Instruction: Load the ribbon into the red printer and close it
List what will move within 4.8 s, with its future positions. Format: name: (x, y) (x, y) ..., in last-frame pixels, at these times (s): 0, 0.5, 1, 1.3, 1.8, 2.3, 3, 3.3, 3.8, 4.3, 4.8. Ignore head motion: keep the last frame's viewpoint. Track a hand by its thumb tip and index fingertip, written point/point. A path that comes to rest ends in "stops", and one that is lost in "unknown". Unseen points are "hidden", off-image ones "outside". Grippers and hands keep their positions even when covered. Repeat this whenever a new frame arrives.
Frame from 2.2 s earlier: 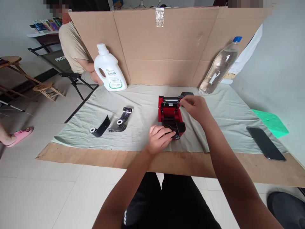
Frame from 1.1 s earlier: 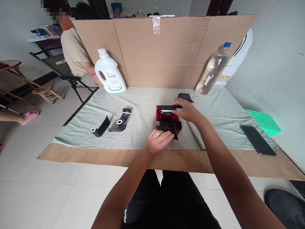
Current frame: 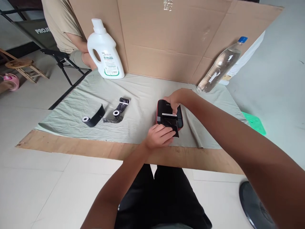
red printer with black lid: (169, 116) (169, 117) (169, 117) (169, 117) (169, 117) (171, 102) (164, 89) stops
small black printer: (187, 95) (187, 95) (187, 95) (187, 95) (187, 95) (187, 95) (187, 95) (187, 96) (183, 102) (181, 120) (178, 121)
left hand: (173, 138)/(175, 134) (160, 114)/(159, 108) (159, 115)/(158, 109) (158, 115)/(158, 109) (159, 116)/(158, 110) (163, 109)/(162, 95) (159, 89)/(157, 82) (155, 92)/(151, 86) (160, 110)/(156, 100) (163, 124)/(169, 116) (163, 125)/(170, 117)

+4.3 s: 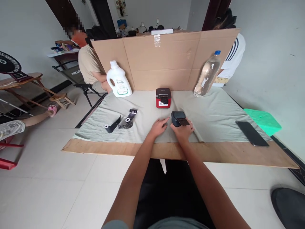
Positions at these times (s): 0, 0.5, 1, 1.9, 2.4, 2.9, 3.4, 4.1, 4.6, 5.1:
left hand: (165, 125)/(169, 117) (166, 126)/(170, 119) (166, 126)/(171, 119) (169, 127)/(171, 118) (168, 127)/(170, 119) (168, 126)/(170, 119) (168, 126)/(170, 119) (168, 125)/(170, 119) (167, 125)/(171, 118) (168, 118)/(171, 111)

